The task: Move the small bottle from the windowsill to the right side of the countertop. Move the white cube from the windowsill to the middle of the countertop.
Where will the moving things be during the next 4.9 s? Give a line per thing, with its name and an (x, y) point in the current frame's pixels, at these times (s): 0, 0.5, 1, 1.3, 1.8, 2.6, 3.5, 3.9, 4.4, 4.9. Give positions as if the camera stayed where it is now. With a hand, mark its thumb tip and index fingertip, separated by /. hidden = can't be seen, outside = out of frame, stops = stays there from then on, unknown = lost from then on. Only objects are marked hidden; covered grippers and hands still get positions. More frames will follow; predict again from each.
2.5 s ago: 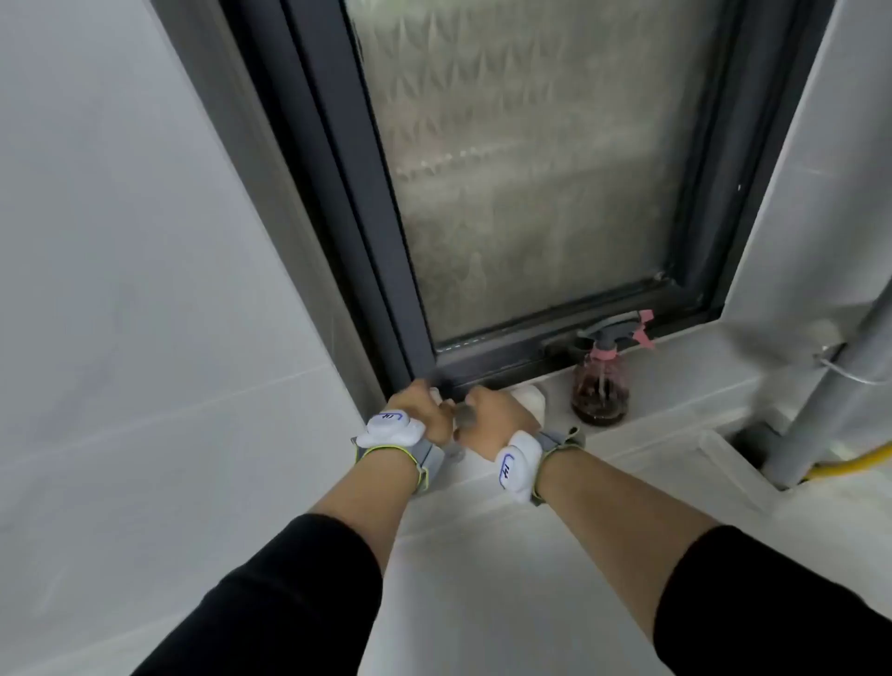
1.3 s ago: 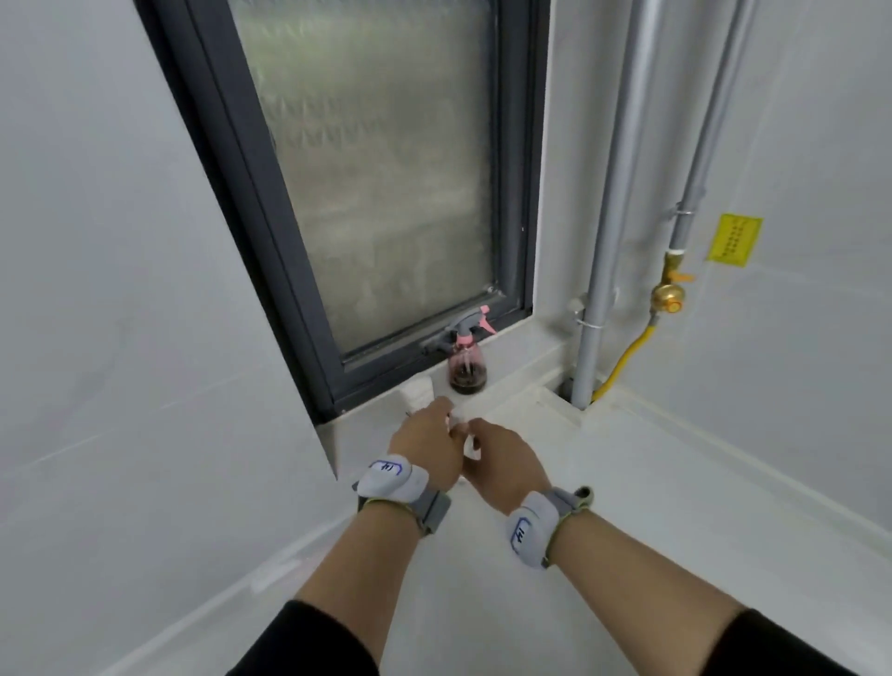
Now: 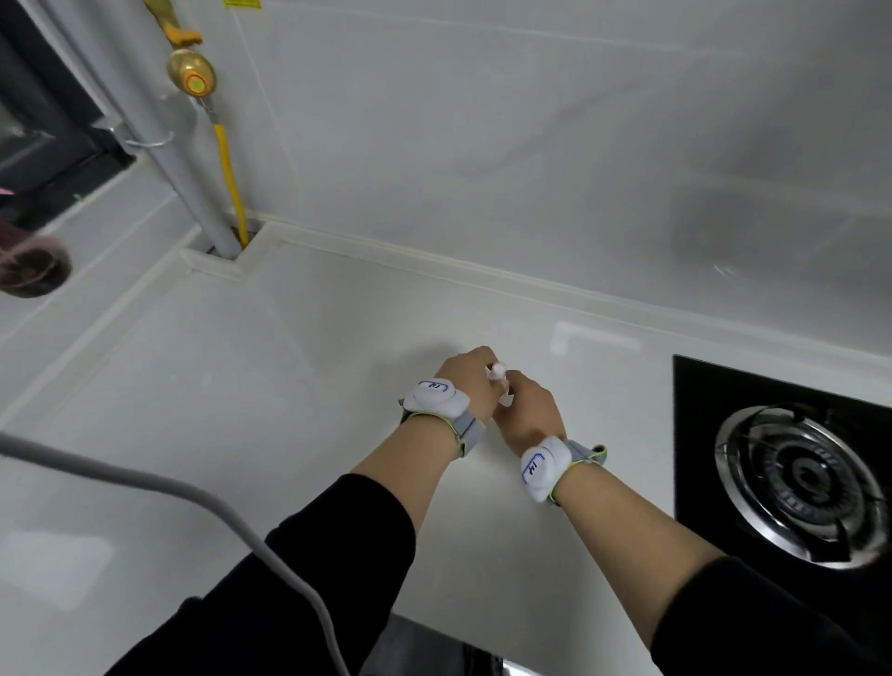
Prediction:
white cube: outside outside outside outside outside outside outside outside (262, 371) (393, 351)
left hand: (501, 378)/(497, 379) (511, 381)/(502, 376) (486, 371)/(461, 364) (360, 363)/(347, 356) (25, 417)/(13, 387) outside outside outside (233, 397)/(221, 366) (375, 364)/(373, 341)
right hand: (496, 395)/(498, 392) (503, 398)/(507, 392) (492, 445)/(505, 443) (382, 441)/(397, 440) (57, 439)/(88, 421) outside outside outside (236, 397)/(253, 369) (381, 361)/(397, 347)

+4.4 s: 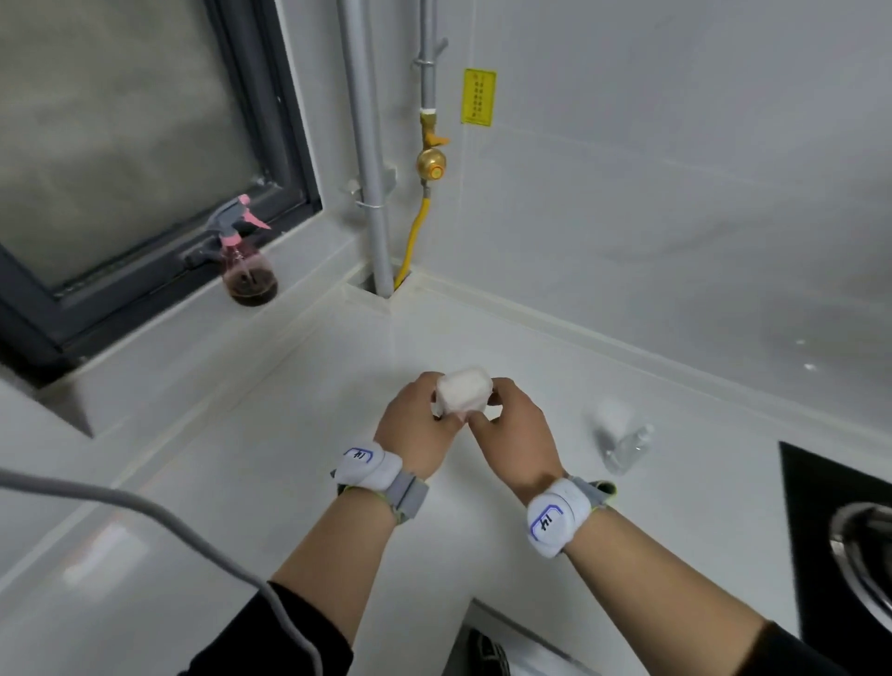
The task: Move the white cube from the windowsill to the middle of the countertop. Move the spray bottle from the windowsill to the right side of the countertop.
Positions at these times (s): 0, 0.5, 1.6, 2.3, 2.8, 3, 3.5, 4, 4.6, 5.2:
white cube: (463, 393) (537, 397) (546, 411) stops
pink spray bottle: (244, 265) (244, 265) (244, 265) (244, 265) (244, 265) (244, 265) (245, 267) (246, 255) (278, 277) (466, 369)
left hand: (466, 408)/(454, 383) (539, 403)/(535, 383) (503, 403)/(496, 372) (308, 395)/(300, 367) (258, 358)/(239, 336) (258, 334)/(238, 315) (256, 282)/(235, 261) (246, 269)/(235, 255) (283, 296)/(262, 280) (467, 402)/(451, 368)
right hand: (472, 409)/(478, 389) (546, 401)/(555, 392) (551, 401)/(566, 386) (348, 400)/(353, 376) (286, 349)/(287, 330) (279, 323)/(282, 306) (259, 268)/(263, 260) (224, 242)/(238, 237) (260, 265)/(271, 263) (457, 362)/(469, 355)

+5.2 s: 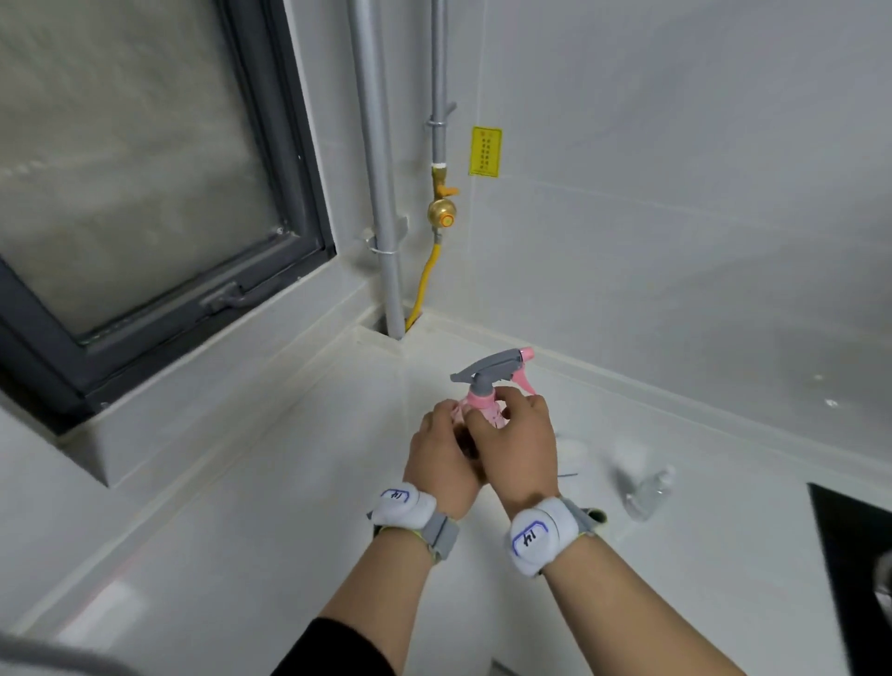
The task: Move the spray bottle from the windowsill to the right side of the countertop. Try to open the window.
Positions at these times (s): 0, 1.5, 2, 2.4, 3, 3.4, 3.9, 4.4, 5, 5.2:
pink spray bottle: (482, 411) (668, 530) (659, 536) (646, 541) hidden hidden hidden hidden hidden hidden
dark-framed frosted window: (132, 160) (132, 160) (132, 160) (132, 160) (132, 160) (132, 160) (132, 160) (132, 160) (83, 105) (91, 125)
left hand: (484, 445)/(466, 409) (653, 543)/(627, 514) (590, 557)/(570, 522) (464, 490)/(449, 463) (232, 426)/(214, 399) (134, 312)/(119, 288) (101, 189)/(72, 162) (193, 217)/(178, 202) (272, 284)/(272, 282) (280, 291)/(281, 292)
right hand: (473, 405)/(484, 397) (645, 528)/(653, 518) (616, 561)/(637, 555) (482, 486)/(501, 481) (250, 407)/(279, 395) (153, 274)/(183, 268) (94, 136)/(128, 132) (174, 160)/(192, 169) (266, 233)/(276, 252) (280, 239)/(287, 259)

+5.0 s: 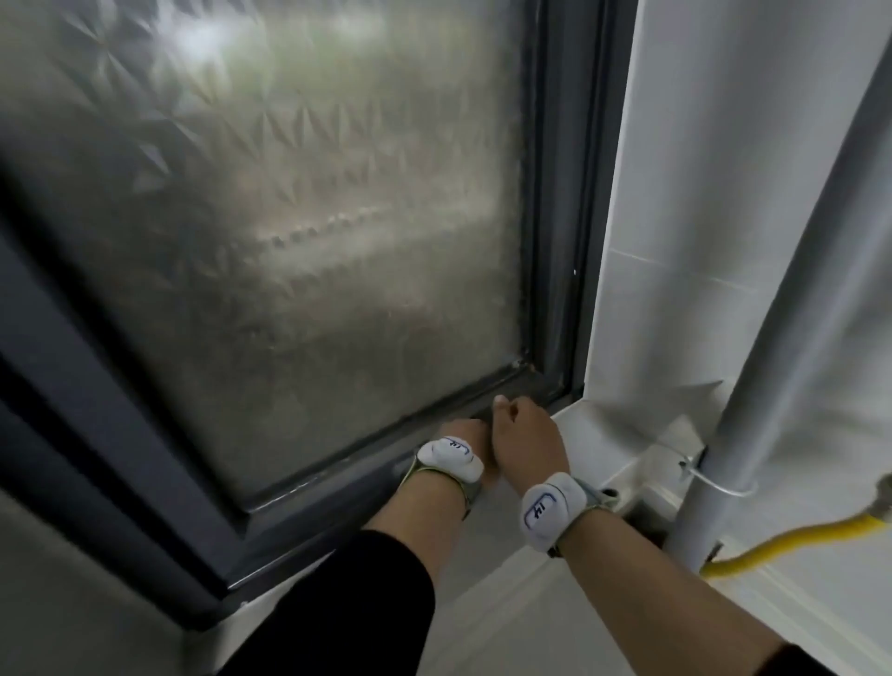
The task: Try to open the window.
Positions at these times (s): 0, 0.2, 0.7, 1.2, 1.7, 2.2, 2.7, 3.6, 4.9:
dark-framed frosted window: (314, 223) (359, 279) (351, 302) (305, 333) (315, 328) (307, 330) (303, 330) (337, 283) (438, 312)
left hand: (488, 455)/(487, 445) (496, 462)/(495, 456) (447, 424)/(455, 431) (430, 423)/(425, 443) (402, 389)/(405, 398) (378, 356)/(377, 366) (378, 359)/(375, 373) (422, 412)/(419, 431) (509, 470)/(497, 474)
right hand: (503, 392)/(507, 412) (518, 400)/(518, 421) (509, 402)/(505, 421) (500, 408)/(496, 427) (458, 381)/(455, 400) (424, 373)/(426, 387) (430, 379)/(433, 393) (500, 410)/(491, 429) (550, 411)/(541, 433)

